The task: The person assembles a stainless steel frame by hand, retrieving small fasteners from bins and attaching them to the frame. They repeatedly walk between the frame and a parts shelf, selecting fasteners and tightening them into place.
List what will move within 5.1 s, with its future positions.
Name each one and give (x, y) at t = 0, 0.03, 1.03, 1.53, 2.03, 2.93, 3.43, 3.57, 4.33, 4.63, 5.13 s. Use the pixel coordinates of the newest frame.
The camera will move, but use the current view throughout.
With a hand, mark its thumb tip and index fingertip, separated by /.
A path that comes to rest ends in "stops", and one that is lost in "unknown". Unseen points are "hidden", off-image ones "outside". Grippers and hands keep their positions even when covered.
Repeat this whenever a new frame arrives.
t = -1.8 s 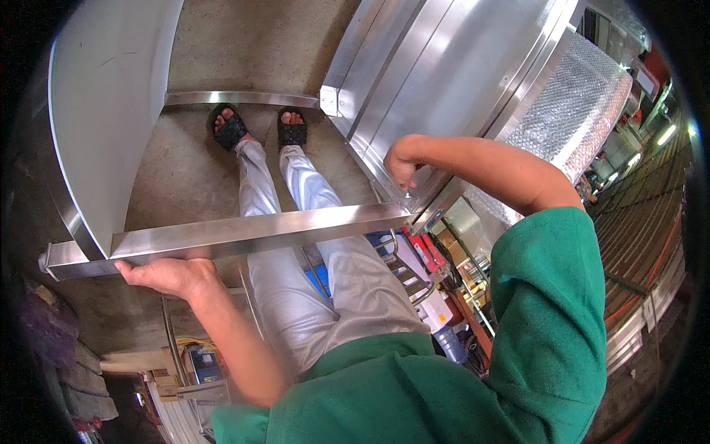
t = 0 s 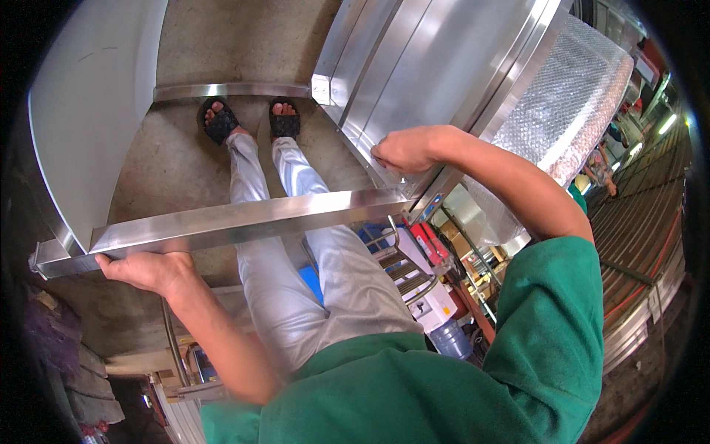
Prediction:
small steel hex key: (380, 162) (381, 162) (370, 165) (372, 163) (376, 163) (370, 168) (375, 163) (377, 161) (370, 98) (365, 157) (238, 372)
small steel bolt: hidden hidden hidden hidden hidden hidden hidden hidden hidden (223, 276) (346, 312)
right hand: (391, 166)/(388, 161) (391, 166)/(389, 161) (384, 168)/(390, 165) (388, 163)/(390, 160) (390, 164)/(390, 167) (389, 167)/(389, 166) (387, 163)/(390, 162) (387, 162)/(393, 160) (381, 111)/(386, 109) (360, 162)/(373, 159) (244, 376)/(245, 368)

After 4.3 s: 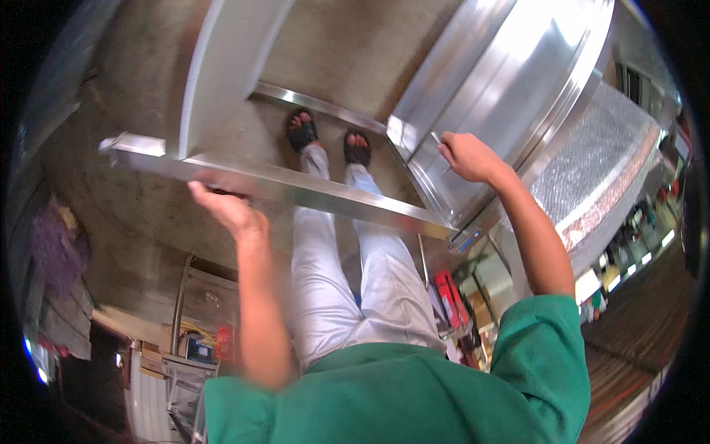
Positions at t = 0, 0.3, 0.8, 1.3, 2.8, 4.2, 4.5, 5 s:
small steel hex key: (438, 142) (430, 177) (253, 337) (309, 386) (271, 391) hidden hidden hidden
small steel bolt: hidden (271, 255) (359, 341) hidden (291, 388) (276, 391) (279, 383) hidden
left hand: (193, 186)/(210, 167) (265, 260)/(285, 264) (352, 336)/(364, 328) (357, 353)/(361, 342) (291, 389)/(292, 386) (274, 391)/(274, 391) (278, 383)/(279, 383) (281, 381)/(282, 383)
right hand: (445, 154)/(449, 154) (427, 178)/(436, 181) (260, 340)/(263, 334) (307, 387)/(309, 384) (270, 391)/(270, 389) (271, 393)/(271, 392) (269, 391)/(269, 390) (264, 391)/(265, 390)

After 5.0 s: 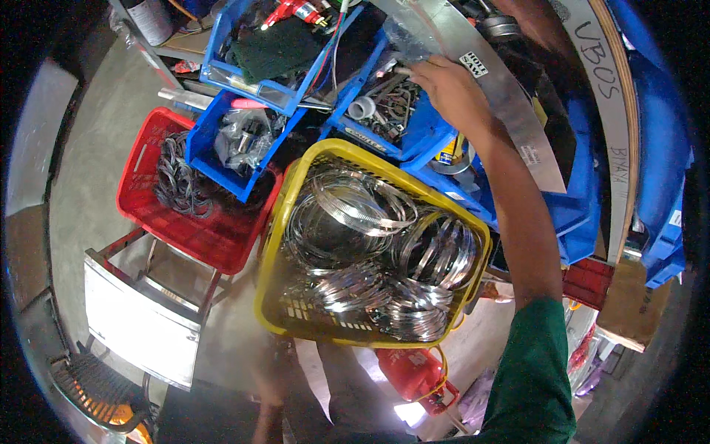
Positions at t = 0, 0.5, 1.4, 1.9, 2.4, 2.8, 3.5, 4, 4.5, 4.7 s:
small steel bolt: hidden hidden hidden (293, 348) (287, 345) (280, 348) stops
long thin dark metal tool: (404, 71) (432, 93) (437, 104) hidden hidden hidden hidden hidden hidden hidden
left hand: (284, 352)/(281, 356) (291, 344)/(289, 348) (298, 354)/(290, 346) (299, 349)/(294, 338) (294, 351)/(291, 340) (288, 351)/(283, 347) stops
right hand: (421, 84)/(416, 75) (461, 100)/(458, 94) (443, 127)/(447, 112) (386, 122)/(381, 103) (403, 129)/(391, 118) (392, 127)/(384, 117) (401, 111)/(389, 105) (413, 99)/(408, 90) (374, 96)/(377, 80) (389, 95)/(391, 78)

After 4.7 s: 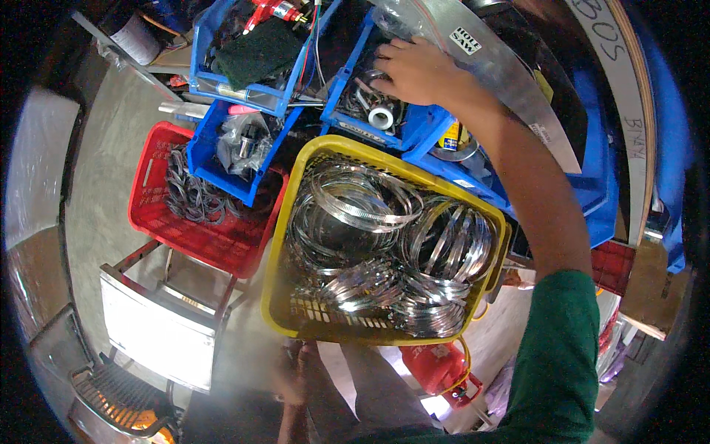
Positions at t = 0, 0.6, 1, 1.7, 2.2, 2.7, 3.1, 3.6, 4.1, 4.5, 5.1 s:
small steel bolt: (294, 349) (290, 347) (289, 345) (286, 344) (286, 341) (284, 344) (284, 344) (295, 344) (287, 345) (283, 345) (281, 342)
large clear plastic bag of parts: (399, 22) (399, 22) (400, 38) (408, 46) (455, 131) (496, 135) (461, 181) stops
small clear bag of metal fittings: hidden hidden hidden hidden (408, 56) (408, 56) (408, 56) (408, 61) (386, 79) (379, 86) (379, 86)
right hand: (383, 83)/(383, 66) (394, 82)/(381, 62) (430, 85)/(429, 84) (424, 67)/(424, 66) (467, 113)/(482, 130) (497, 142)/(510, 135) (420, 110)/(426, 109) (378, 91)/(385, 63) (385, 61)/(390, 56) (395, 50)/(396, 47) (402, 76)/(380, 62)

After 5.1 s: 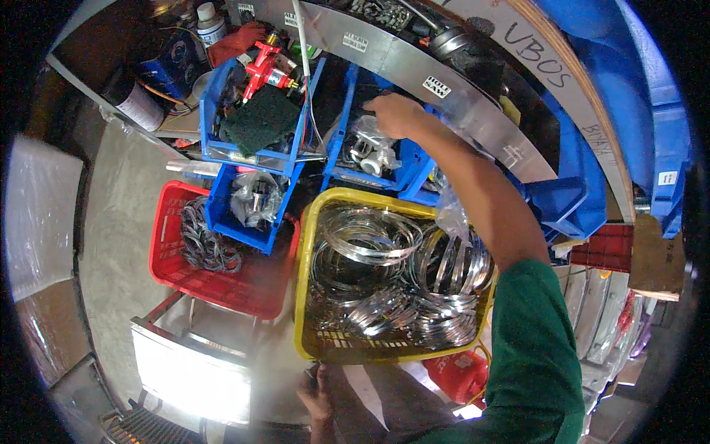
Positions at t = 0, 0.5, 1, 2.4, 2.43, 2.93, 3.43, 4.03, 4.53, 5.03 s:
small steel bolt: (313, 371) (312, 367) (316, 367) (322, 366) (321, 367) (331, 362) (325, 364) (327, 362) (334, 361) (338, 364)
white plastic pipe fitting: (373, 165) (373, 165) (373, 165) (373, 165) (373, 165) (373, 165) (372, 151) (347, 156) stops
small clear bag of metal fittings: (367, 133) (367, 133) (367, 133) (367, 133) (367, 133) (359, 134) (378, 127) (384, 110) stops
left hand: (321, 369)/(323, 365) (318, 366)/(321, 364) (323, 366)/(324, 361) (332, 363)/(332, 361) (331, 364)/(331, 362) (338, 361)/(339, 358) (332, 364)/(334, 361) (335, 361)/(337, 358) (342, 361)/(344, 359) (346, 365)/(346, 363)
right hand: (387, 120)/(366, 110) (411, 138)/(383, 122) (383, 107)/(387, 98) (402, 120)/(404, 114) (401, 121)/(406, 110) (375, 172)/(362, 130) (400, 135)/(390, 120) (380, 169)/(373, 160) (372, 144)/(384, 136) (385, 163)/(380, 161)

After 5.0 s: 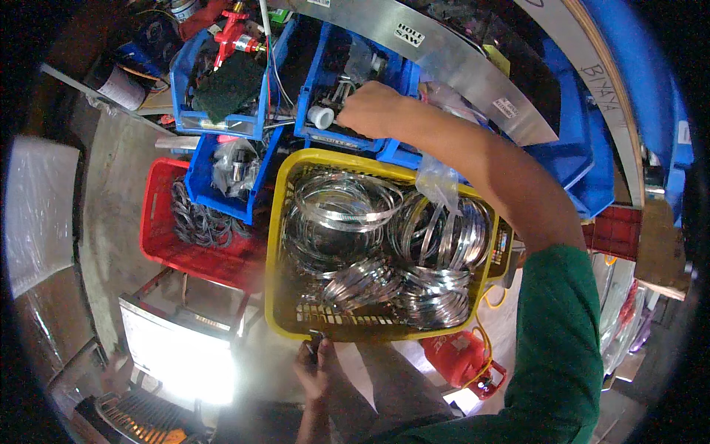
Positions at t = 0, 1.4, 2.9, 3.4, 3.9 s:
right hand: (364, 124)/(359, 123) (373, 128)/(374, 124) (371, 104)/(363, 83) (328, 135)/(327, 112) (364, 105)/(366, 92)

